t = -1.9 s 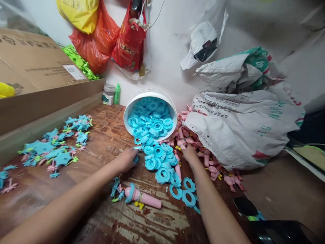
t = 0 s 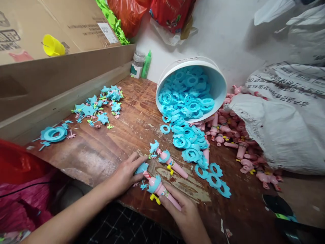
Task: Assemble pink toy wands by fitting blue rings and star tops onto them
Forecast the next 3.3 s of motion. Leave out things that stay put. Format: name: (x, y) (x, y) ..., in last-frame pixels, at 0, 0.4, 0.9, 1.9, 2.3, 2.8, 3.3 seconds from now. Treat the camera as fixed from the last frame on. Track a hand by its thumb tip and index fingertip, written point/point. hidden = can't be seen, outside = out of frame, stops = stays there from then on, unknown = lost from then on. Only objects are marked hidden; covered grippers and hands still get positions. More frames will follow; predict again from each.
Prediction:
pink toy wand: (165, 193) (165, 188) (161, 191) (189, 178) stops
pink toy wand: hidden hidden hidden hidden (209, 152) (154, 181) (156, 165)
blue scalloped ring: (155, 185) (158, 178) (153, 181) (183, 173) stops
blue scalloped ring: hidden hidden hidden (169, 129) (155, 133) (153, 168) (151, 150)
blue star top: (142, 169) (142, 169) (141, 168) (159, 167) (159, 167) (159, 167) hidden
left hand: (143, 173)/(150, 160) (145, 173)/(151, 165) (143, 173)/(151, 164) (167, 131)/(169, 132) (159, 131)/(159, 129) (150, 157)/(147, 147) (112, 126)/(113, 124)
right hand: (159, 193)/(157, 181) (161, 194)/(160, 181) (161, 200)/(160, 182) (204, 141)/(204, 143) (209, 155)/(203, 149) (153, 181)/(145, 182) (155, 159)/(149, 163)

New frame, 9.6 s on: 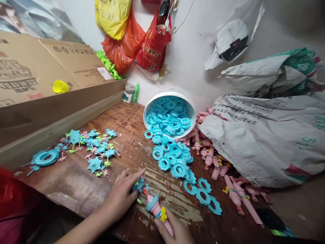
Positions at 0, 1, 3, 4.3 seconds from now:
pink toy wand: (159, 213) (148, 195) (173, 194) (173, 194)
pink toy wand: hidden hidden (135, 205) (150, 208)
blue star top: (139, 185) (135, 185) (155, 165) (155, 165)
blue star top: hidden hidden (101, 164) (131, 185)
left hand: (133, 192)/(145, 170) (135, 191)/(144, 168) (104, 172)/(106, 156) (129, 191)/(139, 179)
right hand: (155, 217)/(153, 206) (155, 197)/(152, 203) (136, 194)/(127, 198) (148, 207)/(144, 198)

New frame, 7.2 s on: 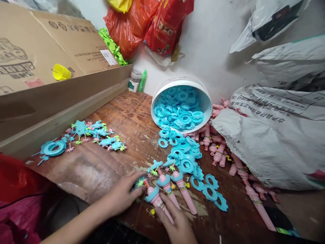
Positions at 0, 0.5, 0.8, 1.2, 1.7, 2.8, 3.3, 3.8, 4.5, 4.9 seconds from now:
pink toy wand: (160, 206) (158, 206) (158, 206) (156, 208) (145, 191) hidden hidden hidden hidden hidden
pink toy wand: (258, 204) (258, 204) (258, 204) (258, 204) (258, 204) (258, 204) (268, 209) (230, 206) (151, 200) (158, 208)
blue scalloped ring: hidden hidden hidden hidden hidden (163, 144) (161, 149) (143, 165) (147, 180) (153, 189)
left hand: (139, 184)/(147, 170) (136, 186)/(144, 179) (140, 182)/(139, 185) (138, 184)/(137, 186) (137, 182)/(141, 175) (167, 150)/(166, 147) (161, 150)/(163, 149) (143, 159)/(145, 155) (145, 160)/(147, 151) (116, 145)/(115, 150)
right hand: (155, 208)/(153, 192) (154, 206)/(151, 191) (152, 207)/(151, 192) (154, 212)/(152, 193) (154, 198)/(149, 197) unknown

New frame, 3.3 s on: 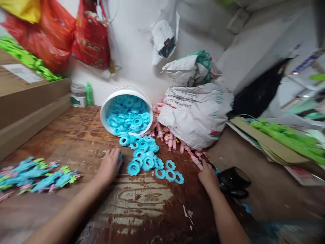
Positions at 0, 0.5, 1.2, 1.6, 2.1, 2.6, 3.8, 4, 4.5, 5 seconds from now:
pink toy wand: (198, 163) (176, 176) (109, 217) (119, 220) (122, 221) (133, 217) (130, 216) (118, 209) (135, 184) (135, 184)
blue scalloped ring: (119, 157) (98, 186) (100, 200) (112, 204) (112, 216) (123, 213) (123, 212) (114, 208) (127, 186) (127, 186)
blue star top: hidden hidden hidden (53, 197) (84, 217) (106, 204) (107, 202) (108, 201) (110, 195) (112, 189)
left hand: (119, 158)/(121, 156) (94, 179)/(98, 174) (90, 182)/(96, 169) (54, 182)/(56, 188) (90, 218)/(92, 193) (108, 208)/(115, 191) (108, 208)/(114, 190) (107, 208)/(114, 189) (121, 173)/(120, 166) (127, 165)/(125, 149)

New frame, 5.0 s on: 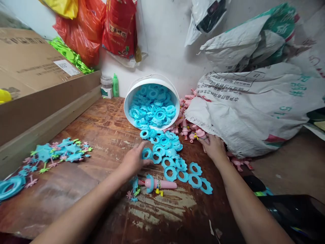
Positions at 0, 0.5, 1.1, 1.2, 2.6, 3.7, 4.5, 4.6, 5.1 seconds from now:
pink toy wand: (203, 136) (155, 175) (124, 220) (122, 212) (142, 221) (156, 188) (157, 194) stops
pink toy wand: hidden (223, 174) (223, 174) (223, 174) (223, 174) (223, 174) (197, 172) (138, 211) (125, 209)
blue scalloped ring: (147, 154) (133, 149) (117, 201) (114, 195) (132, 213) (147, 182) stops
blue scalloped ring: hidden (138, 154) (138, 154) (138, 154) (138, 154) (138, 154) (121, 164) (123, 180) (119, 194)
blue star top: hidden hidden hidden hidden (119, 199) (131, 175) (138, 168) stops
left hand: (150, 161)/(148, 144) (138, 148)/(136, 149) (117, 189)/(127, 170) unknown
right hand: (199, 138)/(202, 137) (151, 176)/(151, 173) (127, 200)/(116, 224) (126, 195)/(120, 214) (139, 225)/(137, 213) (152, 193)/(151, 182) (183, 187)/(189, 173) (141, 216)/(142, 198) (123, 203)/(123, 211)

